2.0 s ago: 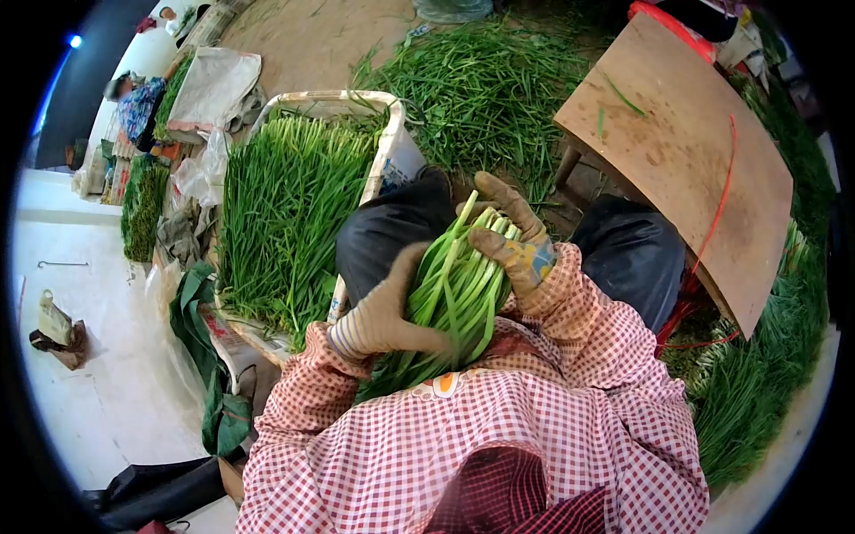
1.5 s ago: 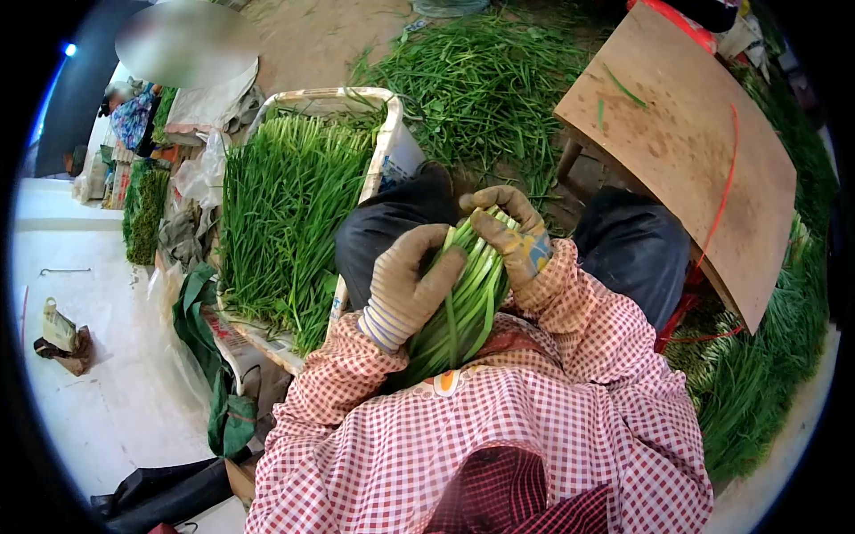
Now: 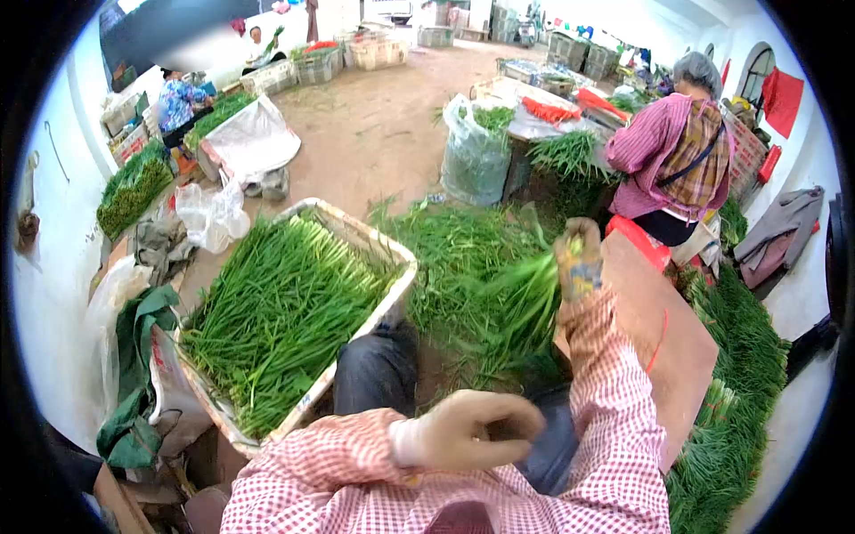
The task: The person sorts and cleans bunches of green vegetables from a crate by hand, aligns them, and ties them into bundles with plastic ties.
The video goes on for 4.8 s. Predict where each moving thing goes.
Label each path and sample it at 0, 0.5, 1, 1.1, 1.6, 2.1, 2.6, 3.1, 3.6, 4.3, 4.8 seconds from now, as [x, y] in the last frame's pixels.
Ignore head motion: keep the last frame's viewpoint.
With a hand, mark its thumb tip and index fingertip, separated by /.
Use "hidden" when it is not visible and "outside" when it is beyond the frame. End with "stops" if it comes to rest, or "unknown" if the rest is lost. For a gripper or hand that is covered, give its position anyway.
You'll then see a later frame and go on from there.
bunch of green chives: [518, 307] [459, 314] [394, 267] [370, 269] [383, 275] [388, 284] [394, 295] [404, 278] [465, 295] [458, 313] [477, 300]
left hand: [516, 450]/[535, 418] [417, 324]/[497, 331] [406, 301]/[425, 279] [387, 294]/[409, 271] [409, 324]/[425, 307] [401, 324]/[419, 307] [412, 321]/[425, 304] [442, 328]/[436, 308] [469, 358]/[471, 339] [478, 396]/[492, 375] [478, 400]/[481, 372]
right hand: [567, 240]/[576, 227] [439, 418]/[430, 404] [427, 470]/[404, 451] [458, 444]/[451, 418] [435, 377]/[440, 352] [446, 413]/[452, 405] [451, 393]/[448, 377] [447, 392]/[469, 341] [454, 377]/[455, 345] [443, 392]/[439, 359] [476, 420]/[469, 391]

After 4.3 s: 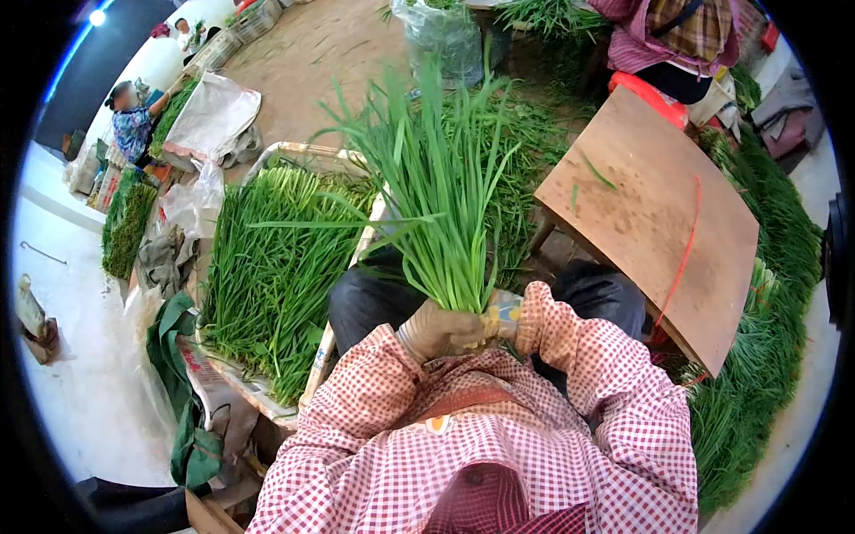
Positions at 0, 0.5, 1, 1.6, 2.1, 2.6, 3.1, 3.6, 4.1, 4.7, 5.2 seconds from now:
bunch of green chives: [438, 220] [465, 196] [462, 236] [377, 191] [381, 164] [413, 292] [286, 210] [247, 265] [279, 288] [357, 285] [660, 156]
left hand: [480, 322]/[497, 289] [487, 321]/[487, 285] [483, 349]/[487, 308] [399, 302]/[406, 266] [337, 285]/[322, 226] [340, 376]/[353, 331] [278, 292]/[230, 239] [300, 259]/[305, 254] [362, 279]/[369, 265] [383, 290]/[422, 257] [552, 103]/[571, 100]
right hand: [445, 319]/[436, 278] [494, 341]/[482, 305] [489, 213]/[505, 202] [595, 145]/[608, 137] [508, 218]/[502, 212] [510, 226]/[499, 210] [557, 187]/[558, 167] [509, 276]/[507, 270] [335, 302]/[345, 263] [480, 323]/[451, 248] [694, 235]/[689, 198]

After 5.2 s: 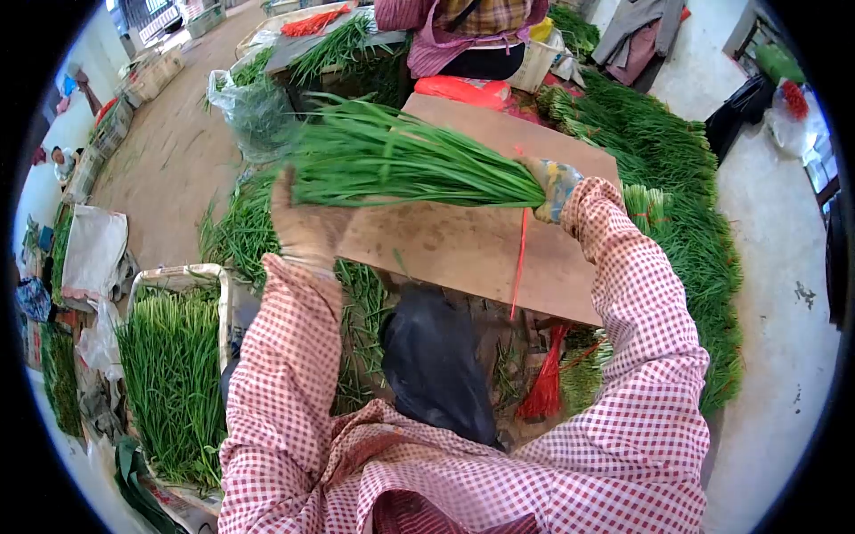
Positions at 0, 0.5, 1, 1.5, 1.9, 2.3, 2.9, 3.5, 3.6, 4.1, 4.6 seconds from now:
bunch of green chives: [421, 163] [461, 185] [443, 189] [321, 225] stops
bunch of green chives: hidden hidden hidden hidden [212, 461] [226, 464] [235, 466] [210, 459] [199, 451] [190, 451] [182, 458]
left hand: [289, 171]/[320, 152] [508, 324]/[515, 279] [476, 277]/[464, 247] [331, 430]/[317, 403] [265, 497]/[253, 482] [256, 500]/[248, 487] [253, 494]/[245, 479] [231, 511]/[224, 507] [216, 513]/[210, 511] [168, 477]/[183, 461] [161, 468]/[163, 451]
right hand: [525, 209]/[506, 175] [531, 245]/[532, 202] [479, 240]/[485, 198] [376, 223]/[366, 189] [201, 443]/[189, 435] [237, 473]/[200, 458] [236, 467]/[205, 453] [213, 452]/[180, 434] [203, 450]/[174, 428] [205, 444]/[166, 428] [171, 447]/[145, 431]

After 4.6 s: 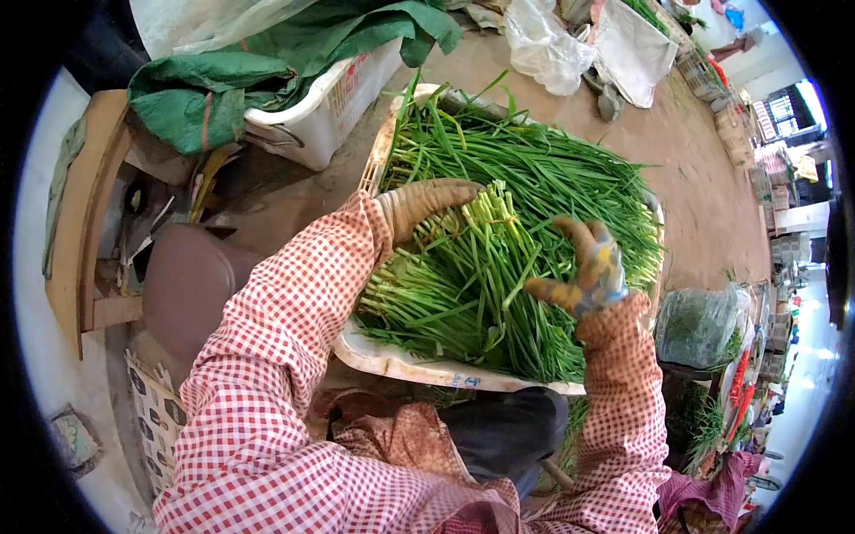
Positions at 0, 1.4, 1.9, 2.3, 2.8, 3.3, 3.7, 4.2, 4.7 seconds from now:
bunch of green chives: [488, 274] [591, 361] [581, 364] [683, 361] [660, 453] [642, 481] [620, 526] [619, 510] outside
left hand: [471, 193]/[488, 195] [573, 390]/[600, 314] [498, 364]/[526, 286] [447, 351]/[477, 289] [454, 361]/[486, 292] outside/[581, 519] [631, 481]/[644, 507] [635, 483]/[646, 493] outside
right hand: [529, 296]/[555, 220] [587, 371]/[617, 329] [594, 367]/[614, 354] [758, 379]/[759, 364] [698, 503]/[701, 494] [679, 491]/[686, 492] outside outside outside

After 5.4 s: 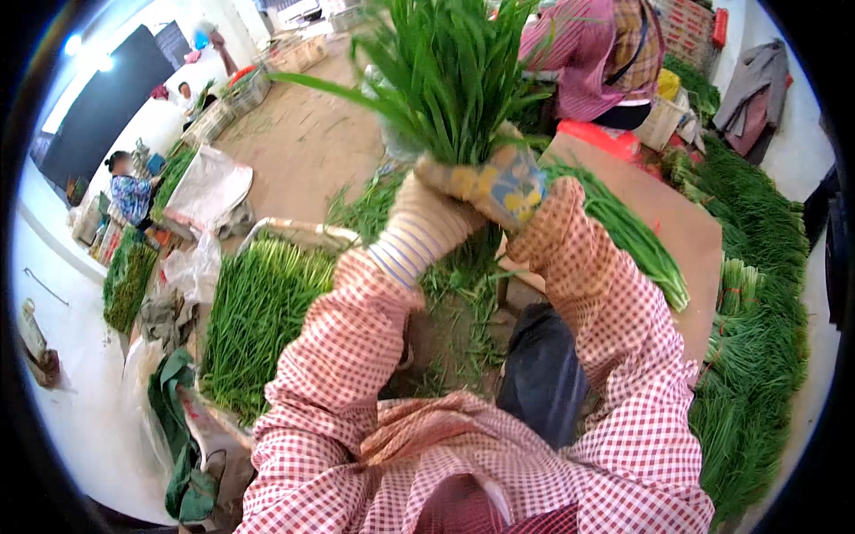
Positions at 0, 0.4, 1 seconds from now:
bunch of green chives: [461, 140] [448, 156] [353, 310]
left hand: [472, 165]/[477, 144] [356, 277]/[413, 294] [352, 340]/[370, 315]
right hand: [431, 166]/[437, 114] [424, 198]/[388, 167] [387, 383]/[379, 346]

